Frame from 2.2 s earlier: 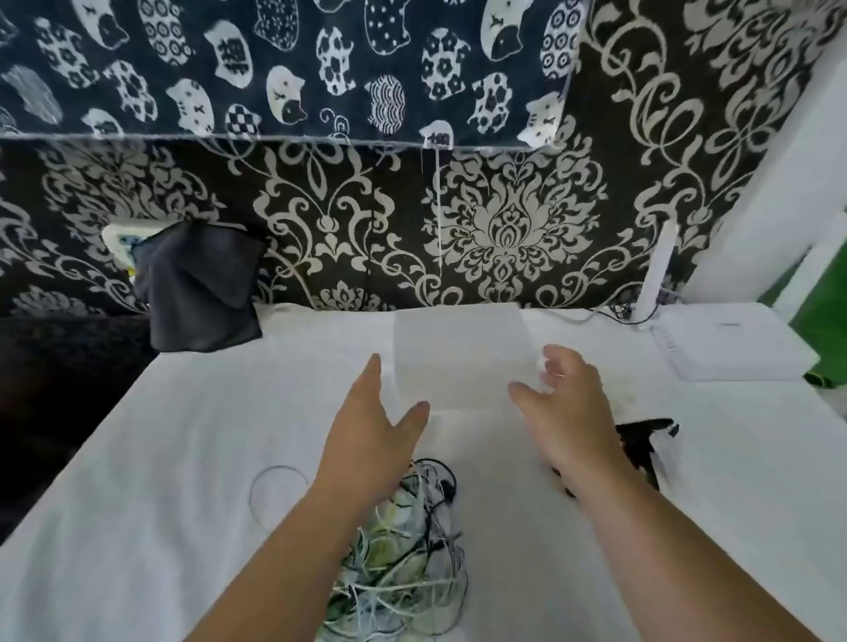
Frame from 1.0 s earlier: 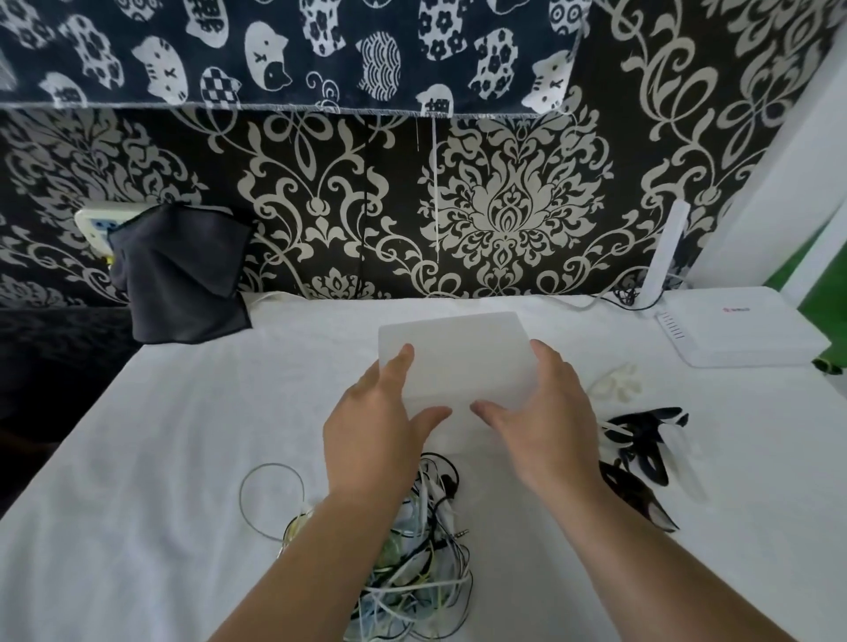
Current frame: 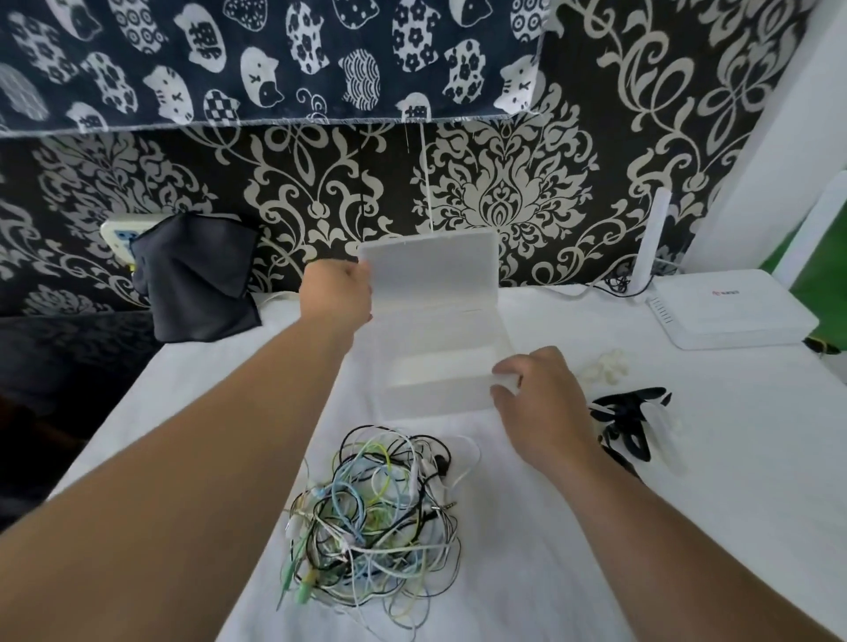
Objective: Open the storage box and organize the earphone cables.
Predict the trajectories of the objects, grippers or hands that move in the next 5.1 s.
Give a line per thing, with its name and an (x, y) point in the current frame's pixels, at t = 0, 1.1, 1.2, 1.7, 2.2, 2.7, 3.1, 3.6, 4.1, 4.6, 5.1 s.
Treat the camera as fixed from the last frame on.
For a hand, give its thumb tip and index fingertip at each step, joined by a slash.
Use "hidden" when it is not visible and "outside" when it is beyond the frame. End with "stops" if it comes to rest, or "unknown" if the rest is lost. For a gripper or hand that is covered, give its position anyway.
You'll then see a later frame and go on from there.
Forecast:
translucent plastic storage box with hinged lid: (441, 331) (402, 332) stops
tangled bundle of multicolored earphone cables: (376, 519) (365, 539) (347, 522) (299, 490) (328, 498) (307, 502) (309, 539) (344, 492) (358, 488) (350, 494) (342, 488)
black earphones: hidden (419, 387) (434, 354) (512, 313) (502, 313) (395, 352) (454, 303) (575, 320) (504, 388) (481, 467) (406, 410)
left hand: (357, 268)/(368, 293) (411, 475)/(389, 410) (407, 461)/(369, 417) (219, 422)/(222, 421) (363, 407)/(373, 415) (207, 307)/(237, 309) (395, 401)/(402, 360) (337, 405)/(355, 413) (367, 451)/(377, 398) (378, 461)/(362, 420) (338, 455)/(349, 413)
right hand: (497, 380)/(497, 364) (428, 384)/(420, 384) (441, 354)/(433, 355) (541, 306)/(537, 304) (570, 244)/(563, 271) (495, 419)/(493, 402) (415, 316)/(401, 343) (685, 175)/(618, 167) (525, 271)/(518, 339) (500, 393)/(499, 364) (388, 412)/(400, 437)

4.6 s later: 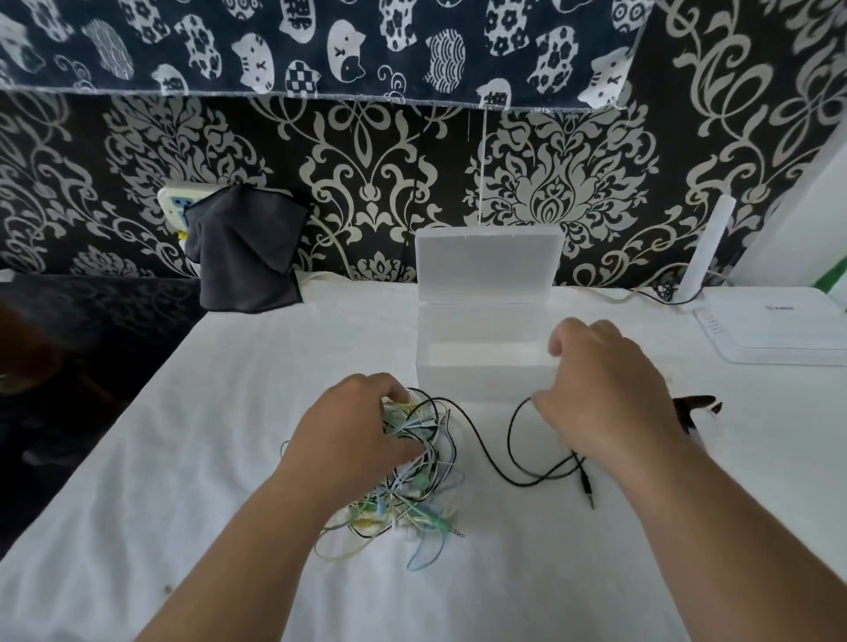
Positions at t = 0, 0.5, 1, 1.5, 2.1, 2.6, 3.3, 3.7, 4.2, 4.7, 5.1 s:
tangled bundle of multicolored earphone cables: (410, 466) (404, 460) (416, 472) (402, 441) (425, 441) (425, 427) (410, 418) (415, 421) (458, 427) (434, 440) (417, 441)
black earphones: (529, 457) (457, 393) (443, 387) (487, 352) (521, 396) (546, 392) (583, 392) (579, 402) (580, 413) (615, 378) (588, 408)
left hand: (426, 440)/(412, 399) (386, 432)/(401, 390) (420, 419)/(437, 396) (400, 407)/(392, 388) (441, 400)/(423, 346) (388, 365)/(407, 374) (407, 368)/(396, 363) (340, 353)/(338, 346) (390, 410)/(444, 342) (451, 370)/(425, 377) (424, 379)/(424, 376)
right hand: (554, 384)/(554, 356) (439, 393)/(450, 419) (451, 376)/(447, 410) (497, 349)/(484, 373) (480, 306)/(456, 335) (524, 301)/(541, 336) (579, 303)/(607, 331) (561, 297)/(556, 322) (561, 280)/(558, 342) (715, 186)/(729, 278) (598, 397)/(605, 383)

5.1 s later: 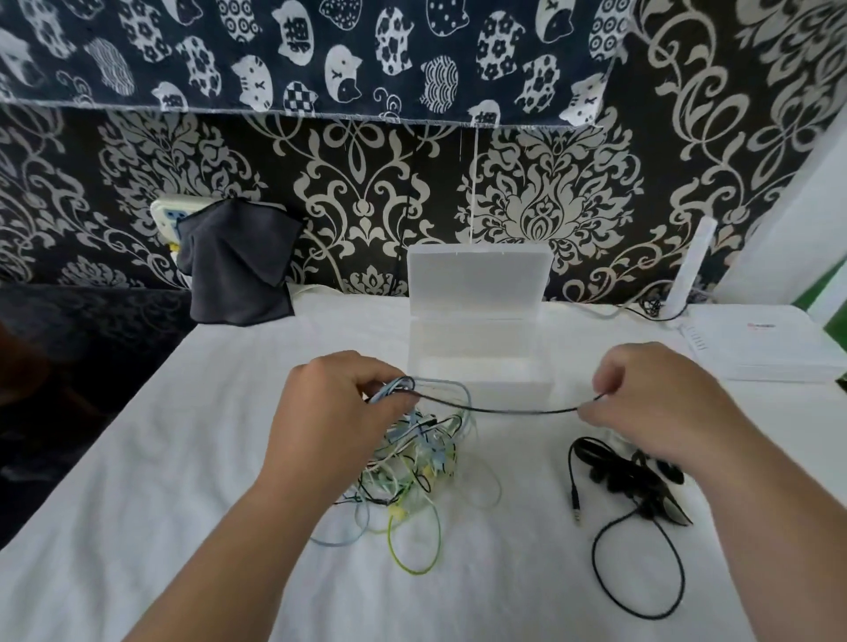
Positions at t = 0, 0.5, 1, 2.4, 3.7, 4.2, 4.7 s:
tangled bundle of multicolored earphone cables: (408, 457) (421, 464) (356, 407) (420, 436) (424, 443) (428, 440) (428, 434)
black earphones: (576, 424) (451, 394) (597, 375) (490, 442) (479, 448) (468, 466) (531, 432)
left hand: (415, 394)/(415, 392) (434, 396)/(432, 396) (287, 358)/(292, 366) (394, 435)/(430, 346) (394, 362)/(389, 386) (429, 418)/(417, 397) (404, 384)/(376, 422)
right hand: (586, 413)/(592, 398) (449, 390)/(457, 400) (592, 275)/(573, 297) (467, 349)/(452, 376) (414, 398)/(446, 403) (435, 423)/(473, 409) (508, 327)/(497, 348)

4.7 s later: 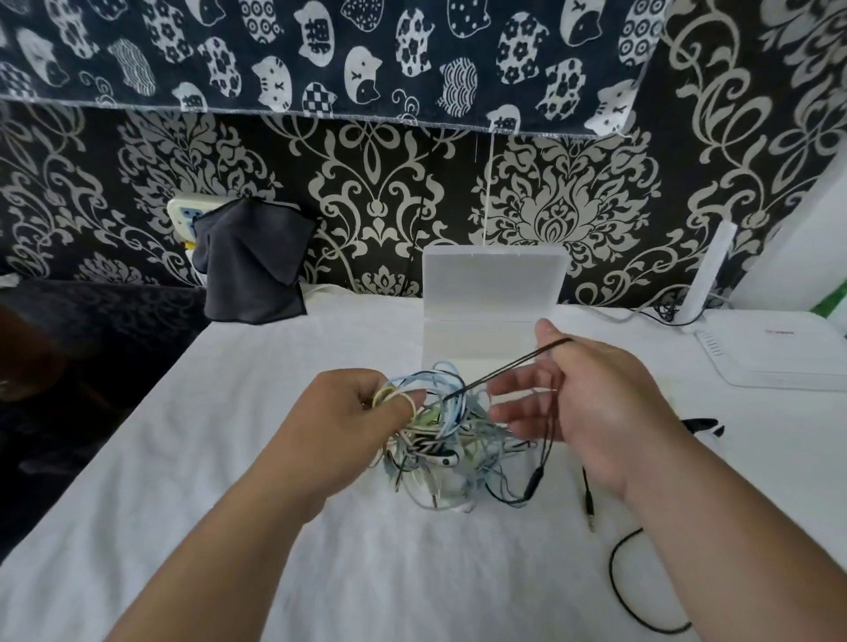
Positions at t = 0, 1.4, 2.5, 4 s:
tangled bundle of multicolored earphone cables: (443, 437) (460, 454) (458, 434) (439, 457)
black earphones: (548, 437) (560, 501) (522, 494) (550, 497)
left hand: (420, 386)/(392, 424) (442, 410)/(446, 402) (450, 415)/(449, 381) (349, 493)/(407, 421)
right hand: (526, 331)/(514, 351) (515, 361)/(528, 388) (480, 388)/(482, 396) (492, 418)/(501, 422)

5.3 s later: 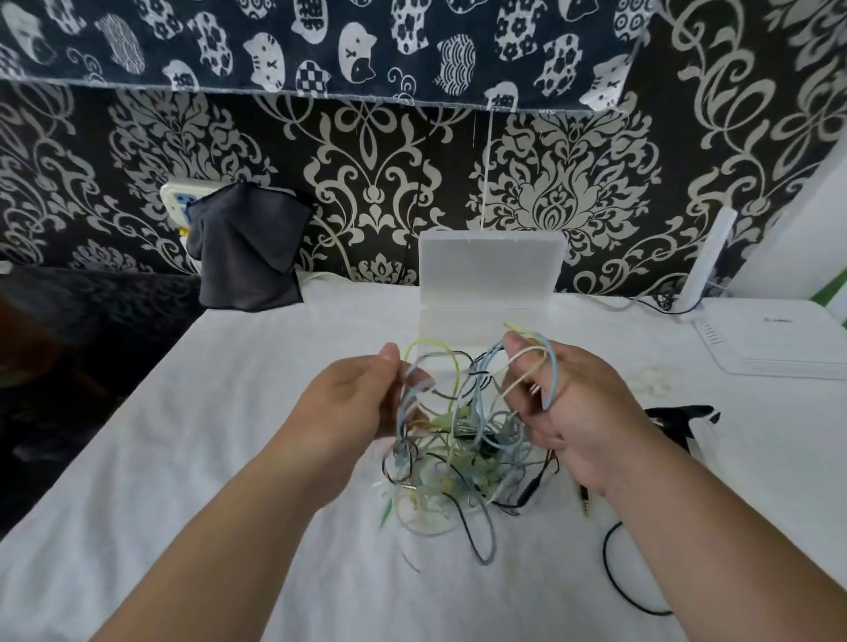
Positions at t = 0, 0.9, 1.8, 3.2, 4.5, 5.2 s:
tangled bundle of multicolored earphone cables: (457, 443) (424, 393) (442, 414) (458, 435) (460, 428) (470, 429)
black earphones: (540, 477) (550, 418) (526, 432) (523, 454) (506, 454) (533, 456)
left hand: (398, 347)/(429, 385) (386, 340)/(378, 357) (406, 370)/(400, 391) (460, 400)/(451, 392) (468, 395)/(446, 415) (450, 425)/(471, 411)
right hand: (500, 341)/(517, 376) (517, 342)/(508, 384) (502, 353)/(517, 376) (475, 381)/(535, 383) (483, 381)/(535, 381) (502, 381)/(551, 383)

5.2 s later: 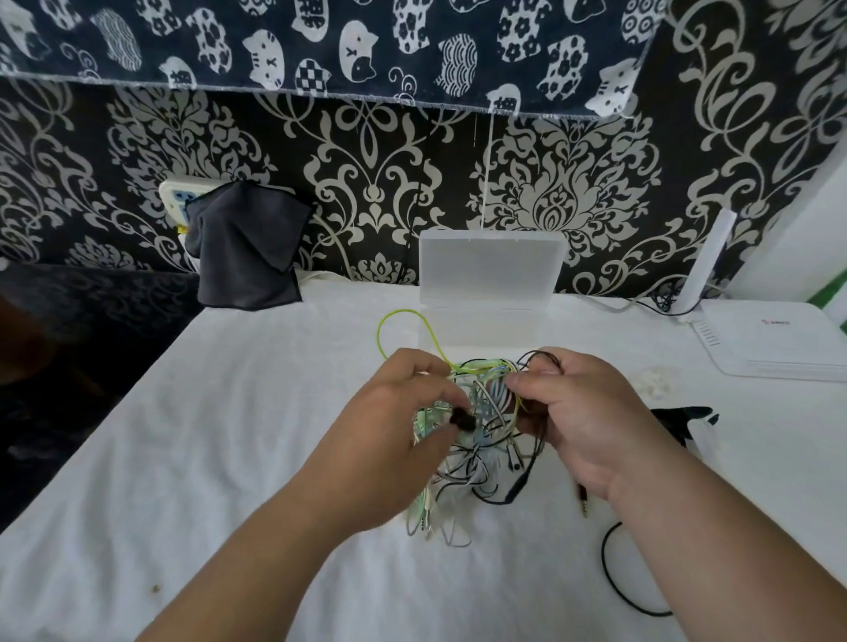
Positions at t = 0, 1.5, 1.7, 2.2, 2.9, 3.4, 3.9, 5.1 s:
tangled bundle of multicolored earphone cables: (470, 430) (446, 427) (449, 460) (423, 447) (432, 455) (429, 449) (429, 434) (417, 490)
black earphones: (532, 457) (571, 386) (556, 426) (560, 412) (585, 508) (561, 409) (562, 400) (578, 457)
left hand: (450, 426)/(470, 412) (416, 413)/(398, 356) (492, 473)/(458, 342) (426, 383)/(429, 395) (424, 399)/(450, 397) (435, 393)/(448, 381) (409, 360)/(420, 385) (464, 421)/(479, 359)
right hand: (501, 382)/(551, 384) (627, 279)/(653, 314) (532, 343)/(503, 355) (593, 323)/(649, 344) (513, 436)/(507, 391) (543, 322)/(533, 339) (563, 320)/(575, 338) (508, 354)/(495, 383)

